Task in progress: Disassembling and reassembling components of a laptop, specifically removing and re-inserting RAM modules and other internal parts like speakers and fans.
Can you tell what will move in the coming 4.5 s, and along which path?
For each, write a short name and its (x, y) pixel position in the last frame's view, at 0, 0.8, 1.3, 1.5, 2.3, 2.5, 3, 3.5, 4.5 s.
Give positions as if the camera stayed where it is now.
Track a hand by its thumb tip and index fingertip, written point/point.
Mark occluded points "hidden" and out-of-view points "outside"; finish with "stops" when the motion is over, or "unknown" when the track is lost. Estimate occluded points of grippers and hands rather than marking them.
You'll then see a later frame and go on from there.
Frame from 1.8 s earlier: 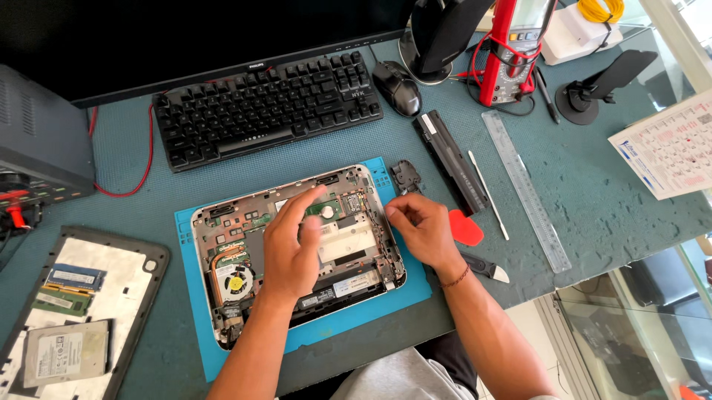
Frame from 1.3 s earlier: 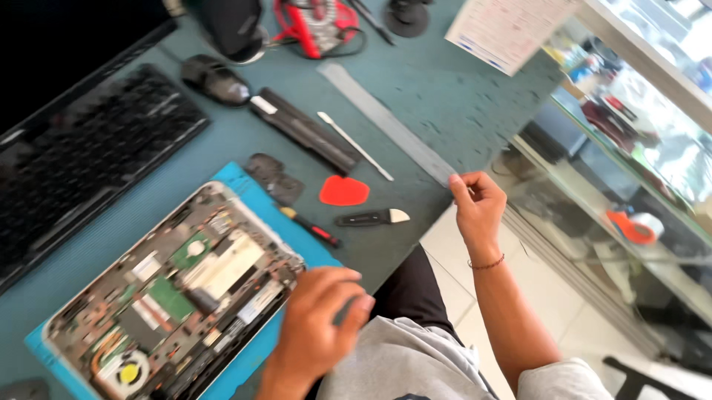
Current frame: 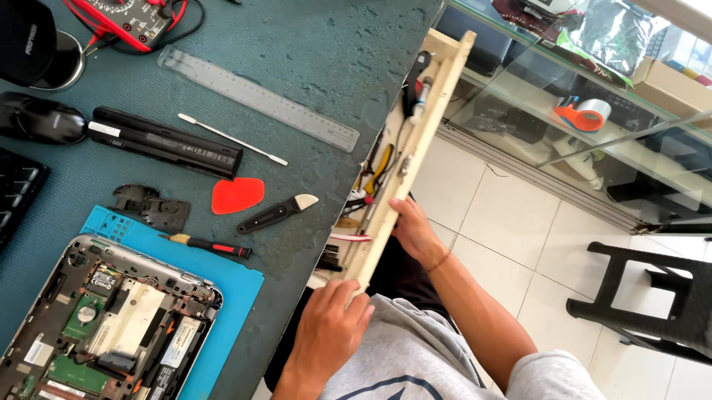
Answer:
wooden tool drawer: (400, 161) (402, 178) (406, 182) (404, 179) (409, 182) (409, 182) (381, 170) hidden hidden
thin black spudger stick: hidden hidden hidden hidden (360, 240) (357, 255) (263, 232) (181, 271) hidden
left hand: (371, 307)/(363, 304) (371, 321)/(365, 310) (377, 325)/(366, 329) (366, 325)/(361, 321) (368, 245)/(372, 240) (348, 252)/(354, 245) (260, 238)/(260, 228) (181, 272)/(177, 272) outside
right hand: (390, 202)/(381, 196) (377, 231)/(381, 227) (332, 280)/(347, 281) (325, 271)/(335, 274) (377, 255)/(373, 250) (414, 224)/(450, 200) (381, 200)/(382, 200) (345, 205)/(346, 193) (24, 380)/(8, 378)

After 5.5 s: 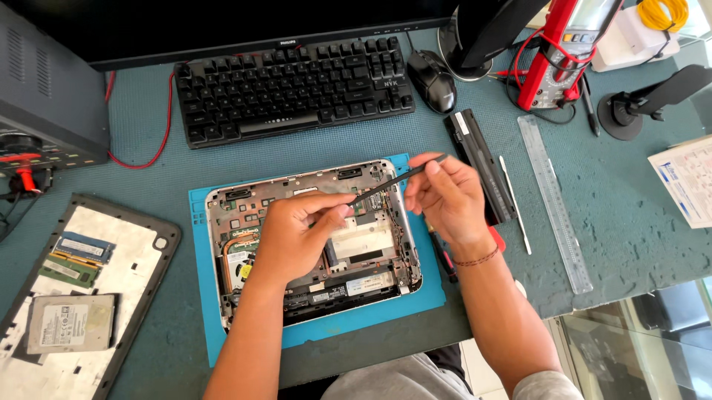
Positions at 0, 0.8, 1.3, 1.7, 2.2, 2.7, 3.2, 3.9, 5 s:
thin black spudger stick: (397, 179) (392, 181) (393, 182) (391, 184) (457, 152) (450, 150) (430, 190) (431, 193) (433, 196)
left hand: (344, 210)/(352, 195) (342, 197)/(344, 187) (343, 201)/(344, 190) (344, 201)/(351, 192) (345, 197)/(348, 182) (342, 190)/(338, 200) (352, 203)/(354, 190) (380, 226)/(372, 201) (381, 228)/(373, 200)
right hand: (431, 166)/(413, 163) (389, 182)/(383, 180) (388, 184)/(383, 181) (390, 182)/(385, 182) (460, 146)/(453, 147) (450, 145)/(436, 149) (419, 187)/(414, 185) (411, 189)/(408, 189) (411, 190)/(407, 192)

